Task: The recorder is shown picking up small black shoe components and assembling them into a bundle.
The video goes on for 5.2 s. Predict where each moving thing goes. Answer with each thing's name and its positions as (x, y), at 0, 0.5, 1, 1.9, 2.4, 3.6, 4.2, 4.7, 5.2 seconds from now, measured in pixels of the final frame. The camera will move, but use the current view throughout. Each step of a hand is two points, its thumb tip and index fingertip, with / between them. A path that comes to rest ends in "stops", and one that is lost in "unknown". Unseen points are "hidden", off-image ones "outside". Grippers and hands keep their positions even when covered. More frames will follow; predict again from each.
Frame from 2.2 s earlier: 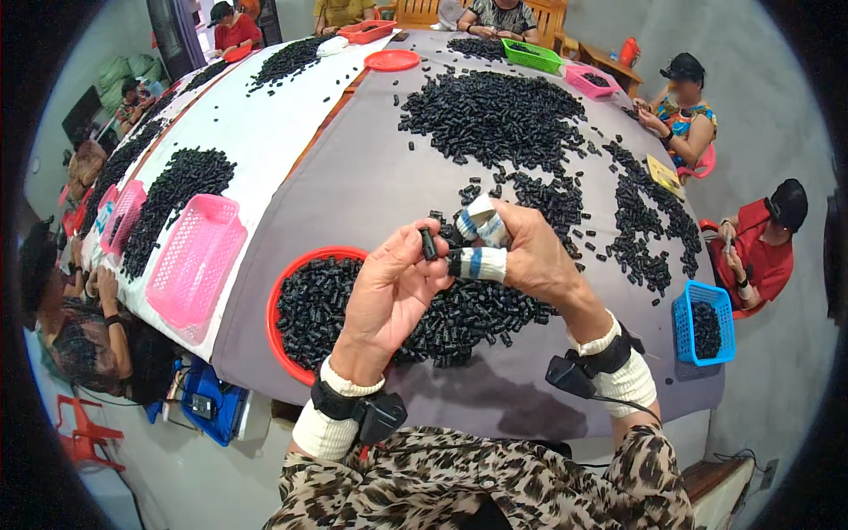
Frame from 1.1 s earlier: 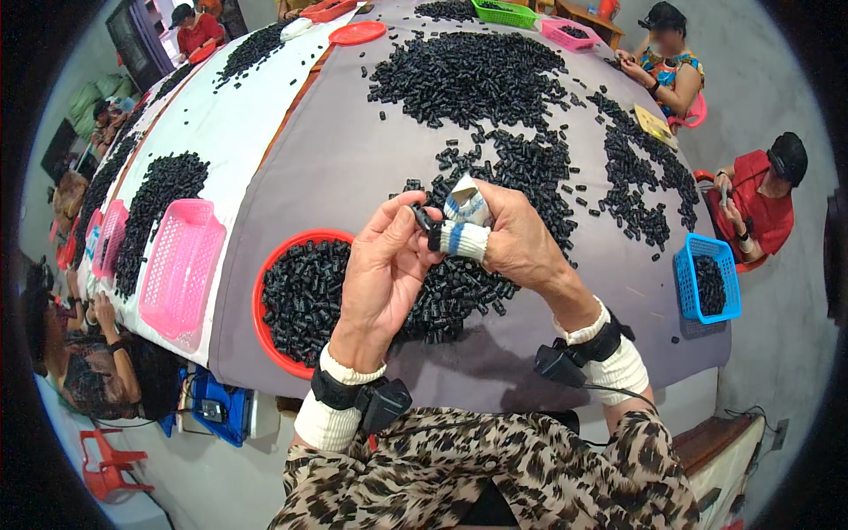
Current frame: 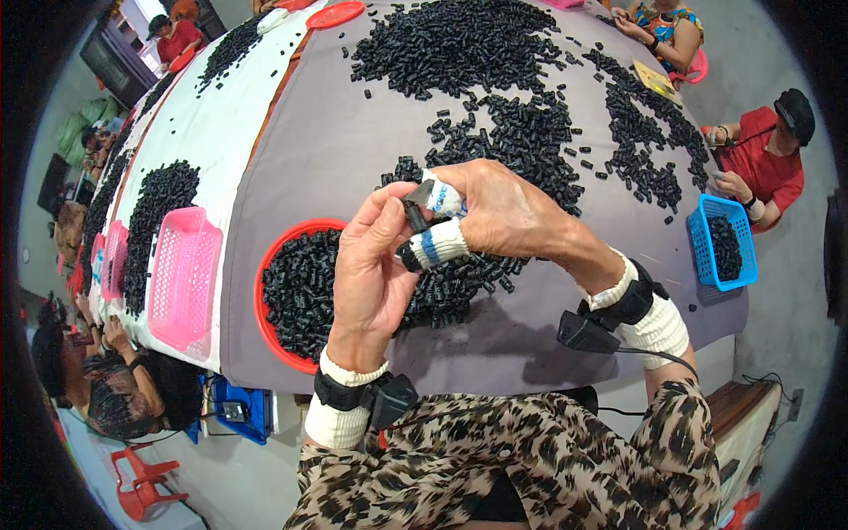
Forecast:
small trimming blade with wrapped handle: (432, 196) (434, 194) (436, 194) (432, 203) (431, 208) (434, 218) stops
small black shoe component: (415, 216) (416, 217) (414, 217) (420, 225) (418, 227) (422, 237) stops
left hand: (382, 201)/(407, 184) (401, 206)/(410, 185) (393, 215)/(405, 181) (397, 215)/(415, 186) (402, 214)/(418, 189) (403, 219)/(415, 197) (393, 225)/(409, 195) (397, 222)/(414, 197) (395, 229)/(410, 198)
right hand: (420, 248)/(435, 221) (421, 245)/(438, 217) (422, 247)/(440, 217) (427, 252)/(435, 223) (423, 255)/(433, 226) (430, 260)/(441, 236) (427, 268)/(438, 239) (425, 268)/(446, 233) (429, 268)/(445, 235)

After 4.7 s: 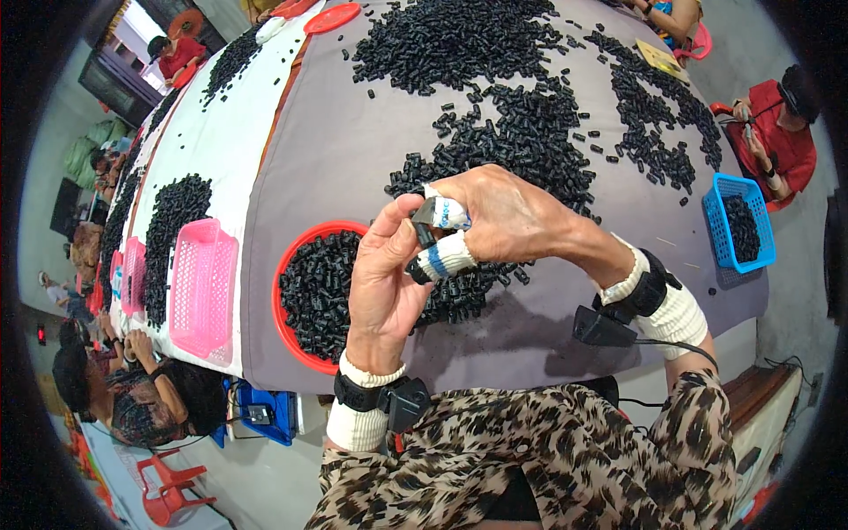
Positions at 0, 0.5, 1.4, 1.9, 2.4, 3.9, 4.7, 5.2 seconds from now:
small trimming blade with wrapped handle: (436, 212) (439, 214) (490, 175) (530, 194) (527, 203) (477, 184) (463, 182) (469, 207)
small black shoe component: hidden hidden hidden hidden hidden (447, 226) (451, 230) (425, 227)
left hand: (400, 222)/(416, 196) (399, 229)/(412, 197) (307, 261)/(306, 245) (459, 266)/(445, 253) (459, 250)/(453, 240) (429, 234)/(430, 214) (437, 240)/(438, 220) (402, 222)/(414, 194)
right hand: (432, 267)/(452, 229) (436, 266)/(451, 232) (475, 207)/(495, 204) (542, 214)/(535, 221) (540, 225)/(536, 228) (470, 210)/(461, 203) (453, 217)/(455, 209) (444, 250)/(429, 198)

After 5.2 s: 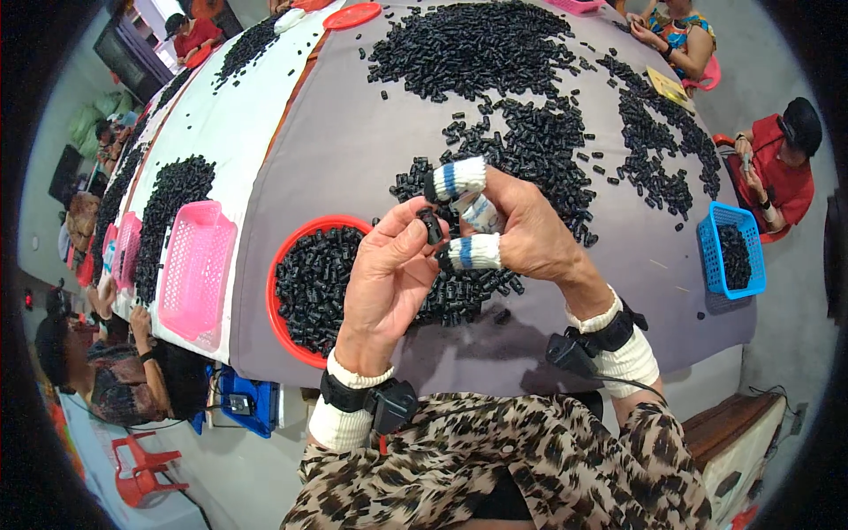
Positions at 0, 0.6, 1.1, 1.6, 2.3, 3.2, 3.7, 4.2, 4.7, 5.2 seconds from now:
small trimming blade with wrapped handle: (477, 212) (486, 212) (489, 211) (475, 209) (412, 173) (404, 199) (421, 190) (429, 201) (429, 206) (435, 201)
small black shoe component: (432, 228) (448, 227) (455, 229) (445, 223) (374, 207) (388, 215) (400, 213) (415, 219) (418, 225) (417, 218)
left hand: (411, 220)/(424, 195) (416, 214)/(429, 202) (427, 226)/(437, 209) (423, 217)/(430, 197) (355, 210)/(371, 177) (367, 210)/(383, 184) (376, 206)/(392, 181) (393, 210)/(406, 186) stops
right hand: (450, 250)/(440, 200) (456, 252)/(443, 200) (465, 246)/(451, 197) (443, 253)/(432, 196) (392, 227)/(409, 197) (391, 246)/(411, 207) (407, 244)/(421, 215) (424, 249)/(445, 215) (425, 248)/(446, 217) (425, 248)/(436, 222)

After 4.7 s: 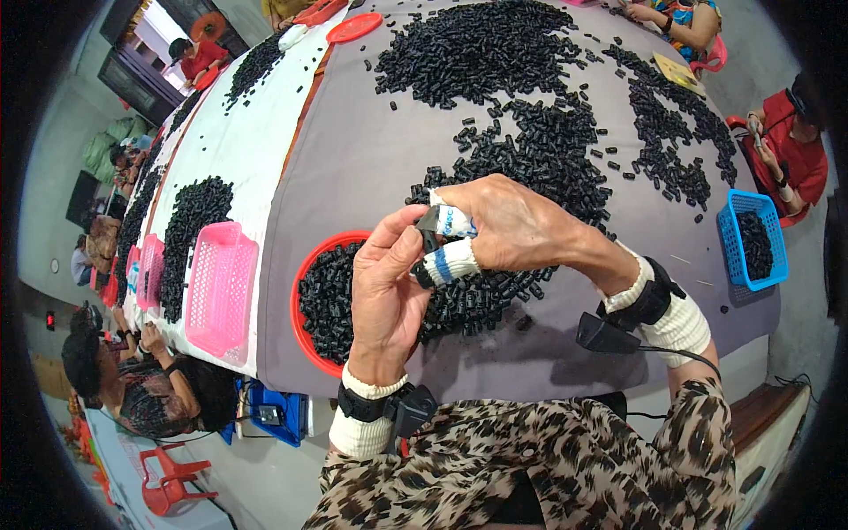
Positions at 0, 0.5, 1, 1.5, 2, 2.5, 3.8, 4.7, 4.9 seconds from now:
small trimming blade with wrapped handle: (440, 220) (445, 215) (444, 218) (442, 226) (449, 222) (448, 228) (455, 230) (453, 225) (452, 235)
left hand: (408, 231)/(419, 205) (407, 229)/(417, 199) (400, 232)/(416, 202) (404, 235)/(416, 208) (401, 242)/(416, 212) (404, 239)/(419, 210) (423, 239)/(430, 213) stops
right hand: (438, 263)/(458, 229) (437, 263)/(447, 235) (446, 261)/(462, 229) (445, 263)/(461, 236) (443, 274)/(456, 240) (442, 270)/(462, 239) (447, 273)/(468, 244) (447, 272)/(466, 238) (445, 277)/(465, 245)

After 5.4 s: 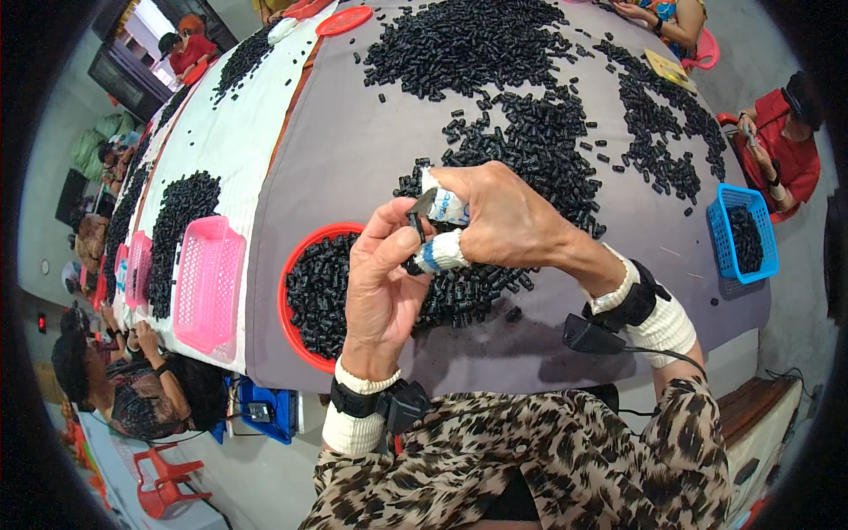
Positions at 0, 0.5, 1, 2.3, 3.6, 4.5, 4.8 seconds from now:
small trimming blade with wrapped handle: (436, 203) (440, 200) (432, 214) (433, 212) (433, 224) stops
small black shoe component: (416, 227) (419, 225) (417, 235) (419, 232) (422, 244) stops
right hand: (425, 252)/(440, 215) (429, 241)/(448, 212) (423, 263)/(438, 231) (416, 264)/(431, 227) (426, 259)/(433, 235) (424, 270)/(445, 233) (424, 268)/(443, 234)

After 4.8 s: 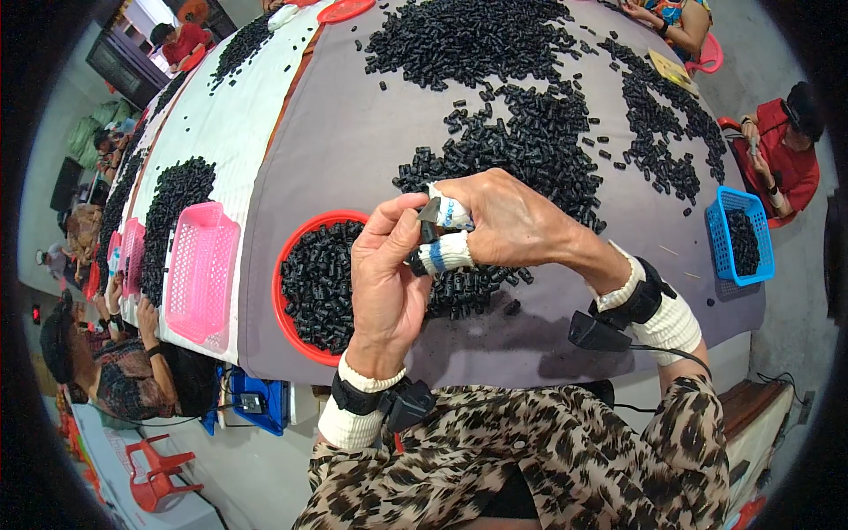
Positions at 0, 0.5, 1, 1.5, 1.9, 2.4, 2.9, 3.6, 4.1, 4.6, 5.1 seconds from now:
small trimming blade with wrapped handle: (441, 211) (441, 212) (441, 210) (430, 212) (537, 181) (539, 211) (460, 75) (380, 173) (416, 164) (446, 176) (454, 183)
small black shoe component: (428, 231) (428, 232) (427, 232) (411, 231) hidden hidden hidden hidden hidden hidden hidden
small black shoe component: (511, 306) (511, 306) (511, 306) (511, 306) (511, 306) hidden hidden (346, 205) (384, 191) (426, 190) (441, 196)
left hand: (403, 216)/(416, 196) (403, 211)/(411, 196) (397, 216)/(411, 199) (407, 231)/(406, 206) (378, 257)/(370, 234) (511, 317)/(520, 301) (457, 243)/(463, 226) (326, 195)/(349, 180) (366, 187)/(384, 166) (403, 184)/(422, 163) (414, 183)/(432, 164)
right hand: (428, 257)/(448, 223) (428, 255)/(440, 226) (430, 257)/(452, 228) (433, 250)/(435, 229) (518, 213)/(532, 210) (525, 236)/(544, 233) (453, 125)/(461, 130) (366, 236)/(387, 199) (396, 220)/(418, 193) (426, 221)/(448, 199) (438, 228)/(448, 201)

